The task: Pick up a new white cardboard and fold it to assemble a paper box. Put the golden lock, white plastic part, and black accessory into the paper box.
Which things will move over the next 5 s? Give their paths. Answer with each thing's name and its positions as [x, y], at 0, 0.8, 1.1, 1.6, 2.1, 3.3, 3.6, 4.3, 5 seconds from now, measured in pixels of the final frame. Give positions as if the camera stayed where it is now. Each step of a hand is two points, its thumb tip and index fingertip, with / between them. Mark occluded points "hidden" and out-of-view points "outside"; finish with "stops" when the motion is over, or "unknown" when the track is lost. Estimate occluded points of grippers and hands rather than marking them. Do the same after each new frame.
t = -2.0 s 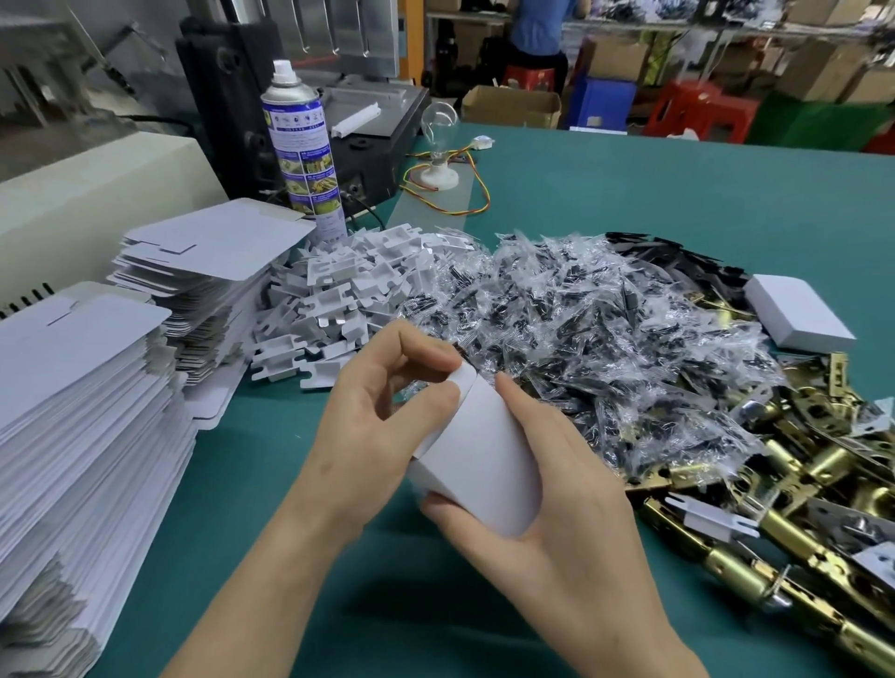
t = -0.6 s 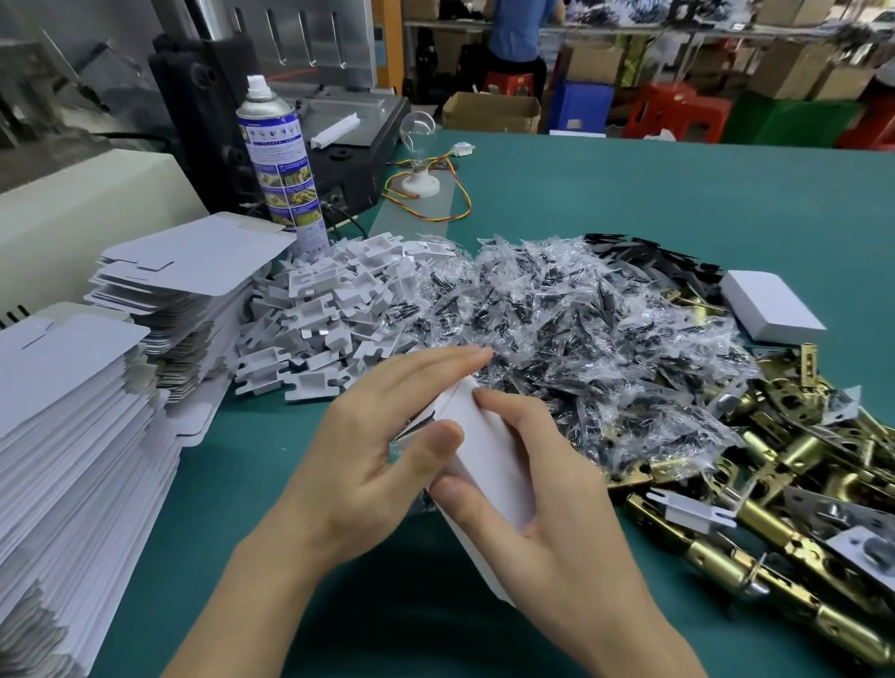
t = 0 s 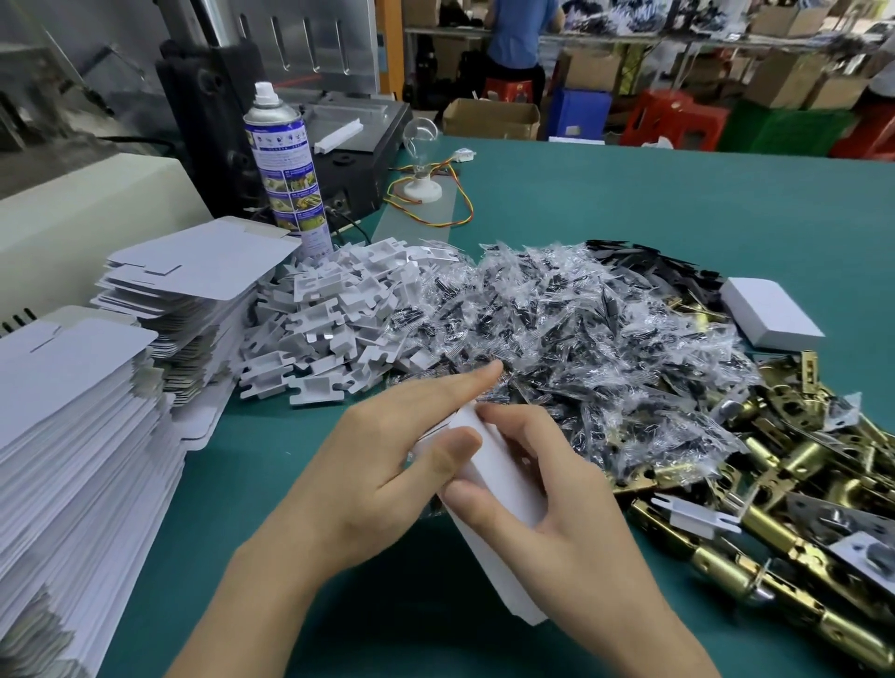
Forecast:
white paper box: [489, 496] [520, 416] [500, 480] [511, 514] [511, 515] [557, 530] [557, 530] [518, 492] [515, 496]
golden lock latch: hidden hidden hidden hidden hidden [755, 487] [788, 441] [637, 440] [533, 442]
left hand: [473, 418]/[498, 366] [452, 380]/[498, 376] [481, 495]/[484, 441] [491, 549]/[483, 505] [501, 557]/[510, 498] [549, 562]/[546, 506] [548, 564]/[546, 505] [509, 523]/[509, 465] [510, 519]/[503, 473]
right hand: [450, 500]/[469, 427] [493, 460]/[486, 407] [491, 520]/[467, 463] [514, 540]/[484, 485] [505, 577]/[500, 481] [753, 494]/[723, 464] [753, 422]/[753, 382] [638, 508]/[606, 412] [536, 427]/[499, 410]

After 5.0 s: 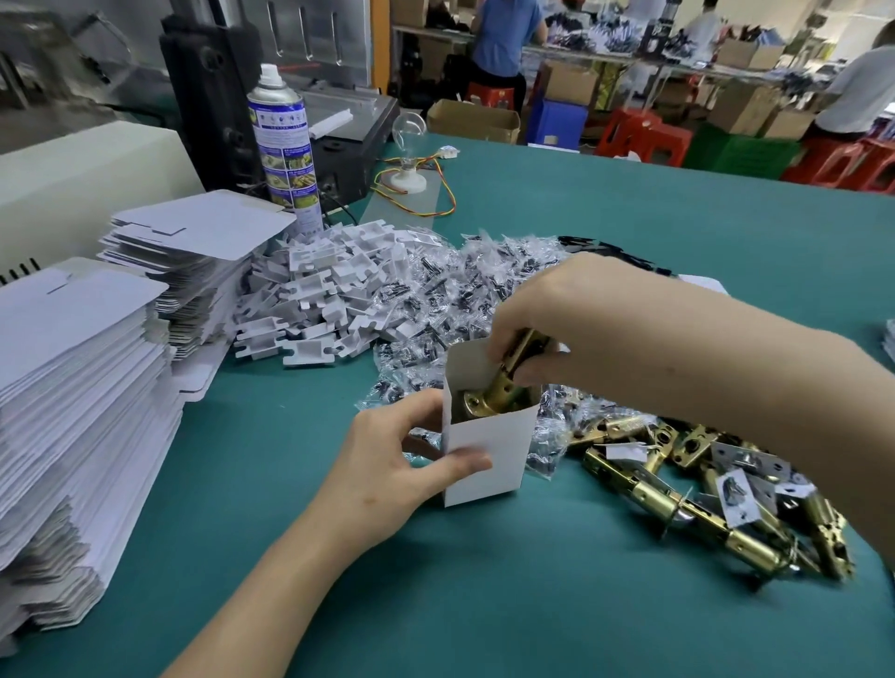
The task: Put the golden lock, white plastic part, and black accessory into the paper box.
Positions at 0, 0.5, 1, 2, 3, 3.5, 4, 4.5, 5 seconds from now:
golden lock latch: [506, 380] [497, 396] [502, 413] [512, 443] hidden hidden [508, 432] stops
white plastic part: [626, 453] [626, 453] [626, 453] [628, 428] [479, 396] hidden hidden hidden hidden
golden lock latch: [657, 300] [657, 300] [657, 300] [657, 300] hidden hidden hidden [640, 292] [648, 277]
left hand: [485, 446]/[479, 414] [483, 449]/[479, 419] [485, 456]/[479, 421] [483, 469]/[488, 418] [484, 457]/[483, 417] stops
right hand: [509, 368]/[479, 354] [506, 380]/[481, 396] [533, 318]/[508, 326] [622, 411]/[639, 419] [508, 386]/[500, 386] [556, 290]/[546, 292] [646, 269]/[638, 268] [634, 280]/[639, 293] [673, 244]/[655, 237]

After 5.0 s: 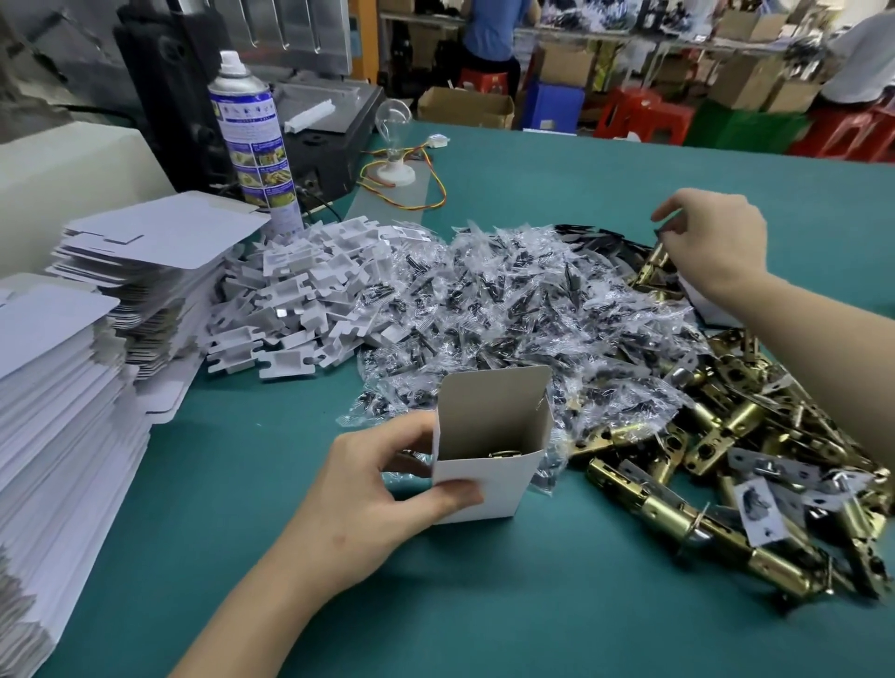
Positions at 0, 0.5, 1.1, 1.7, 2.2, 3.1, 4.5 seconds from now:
golden lock latch: [652, 266] [585, 274] [595, 300] stops
black strike plate: hidden hidden hidden hidden hidden [615, 236] [574, 260]
left hand: [475, 481]/[478, 437] [474, 481]/[480, 431] [471, 480]/[479, 430] [472, 477]/[476, 423] [474, 483]/[480, 427] [486, 469]/[476, 417] [472, 479]/[477, 425]
right hand: [677, 230]/[657, 222] [606, 240]/[599, 213] [641, 259]/[649, 250] [633, 246]/[635, 248] [634, 252]/[644, 237] [618, 248]/[631, 241] [599, 244]/[576, 232]

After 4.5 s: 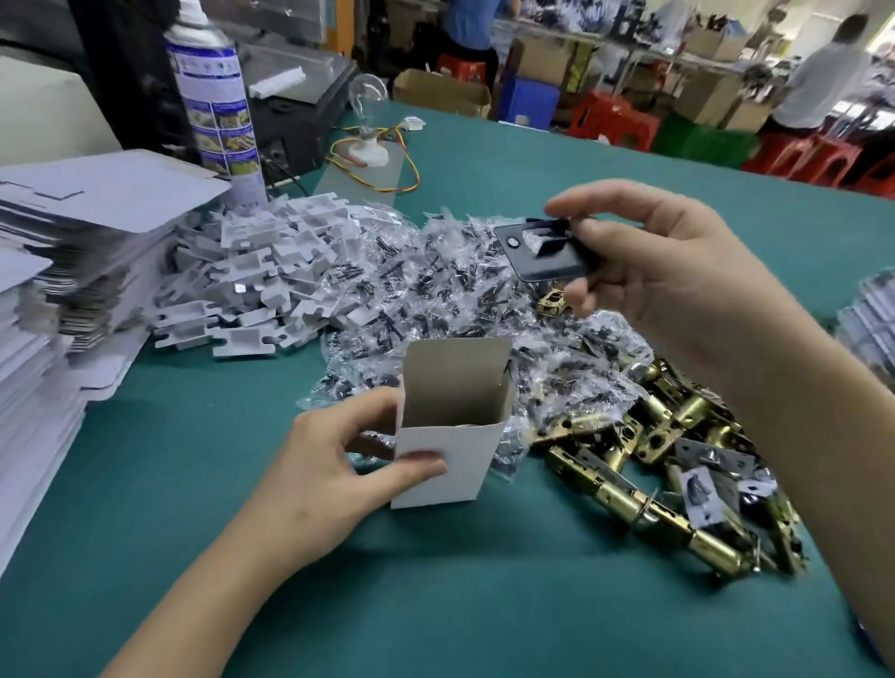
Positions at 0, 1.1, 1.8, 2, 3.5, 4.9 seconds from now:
white paper box: [452, 426] [442, 444] [449, 431] [450, 432] [446, 430] [436, 443]
black strike plate: [548, 249] [432, 416] [424, 421] [425, 423] [424, 419] hidden
right hand: [574, 234]/[552, 220] [422, 401]/[426, 406] [523, 267]/[493, 277] [517, 327]/[506, 336] [521, 297]/[542, 277] [432, 389]/[428, 408]

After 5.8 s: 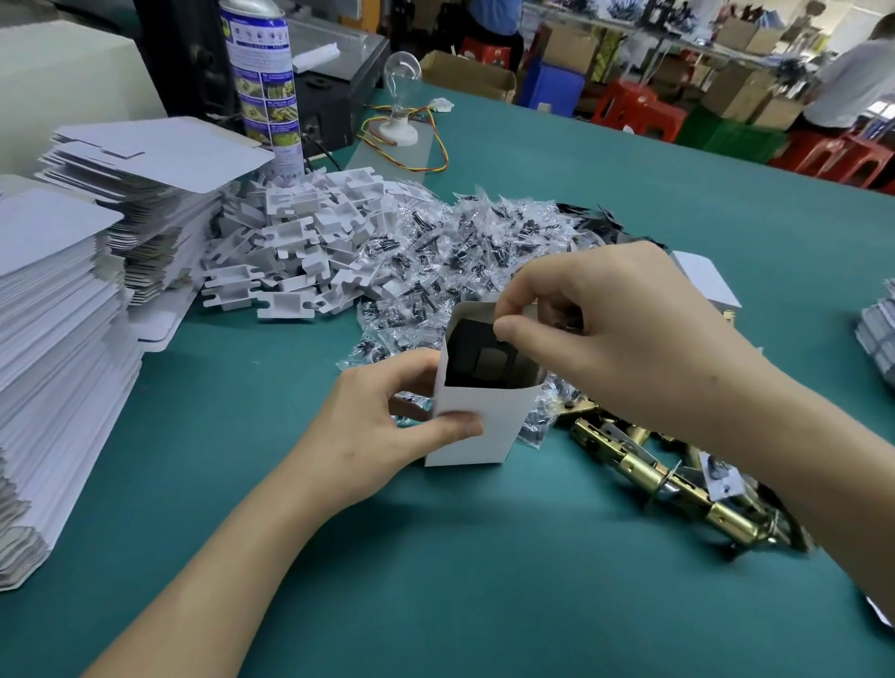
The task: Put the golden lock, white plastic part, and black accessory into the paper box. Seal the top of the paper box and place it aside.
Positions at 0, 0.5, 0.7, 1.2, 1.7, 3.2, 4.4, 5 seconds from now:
black strike plate: [489, 358] [489, 340] [490, 331] [467, 359] hidden hidden hidden hidden
small clear bag of screws: hidden [566, 321] [577, 316] [550, 313] [522, 310] hidden hidden hidden
left hand: [476, 420]/[479, 372] [476, 412]/[476, 367] [472, 407]/[473, 366] [473, 406]/[472, 367] [474, 411]/[474, 376] [467, 379]/[466, 327] [470, 375]/[463, 360] [472, 381]/[447, 327]
right hand: [499, 322]/[503, 337] [518, 309]/[522, 310] [517, 304]/[522, 306] [480, 343]/[481, 350] [521, 329]/[478, 295] [544, 357]/[515, 339] [531, 346]/[499, 318] [523, 363]/[497, 343]

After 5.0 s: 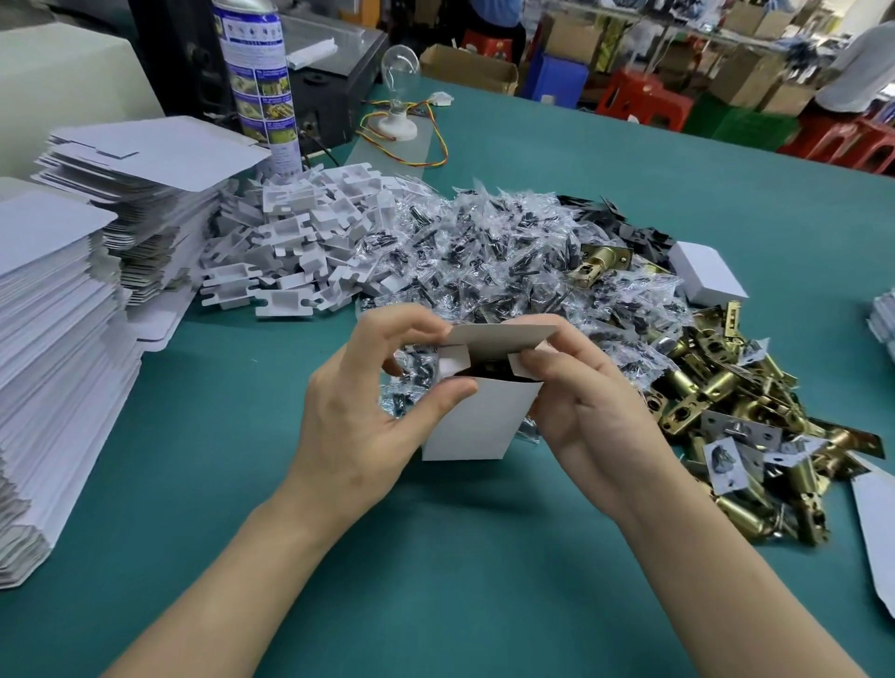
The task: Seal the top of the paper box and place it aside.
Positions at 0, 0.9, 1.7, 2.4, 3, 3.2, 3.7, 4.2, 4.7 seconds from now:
white paper box: [481, 397] [476, 401] [477, 406] [478, 403] [478, 403] [479, 406] [484, 399] [484, 401] [480, 378]
left hand: [466, 376]/[440, 321] [472, 369]/[471, 344] [459, 366]/[481, 354] [441, 364]/[472, 356] [466, 379]/[472, 370] [469, 390]/[476, 370] [485, 454]/[481, 372] [480, 427]/[488, 371] [483, 366]/[472, 354]
right hand: [519, 357]/[492, 337] [523, 362]/[500, 348] [525, 370]/[500, 348] [534, 387]/[523, 339] [528, 389]/[516, 370] [522, 397]/[508, 373] [479, 443]/[490, 375] [477, 436]/[484, 375] [431, 476]/[544, 346]

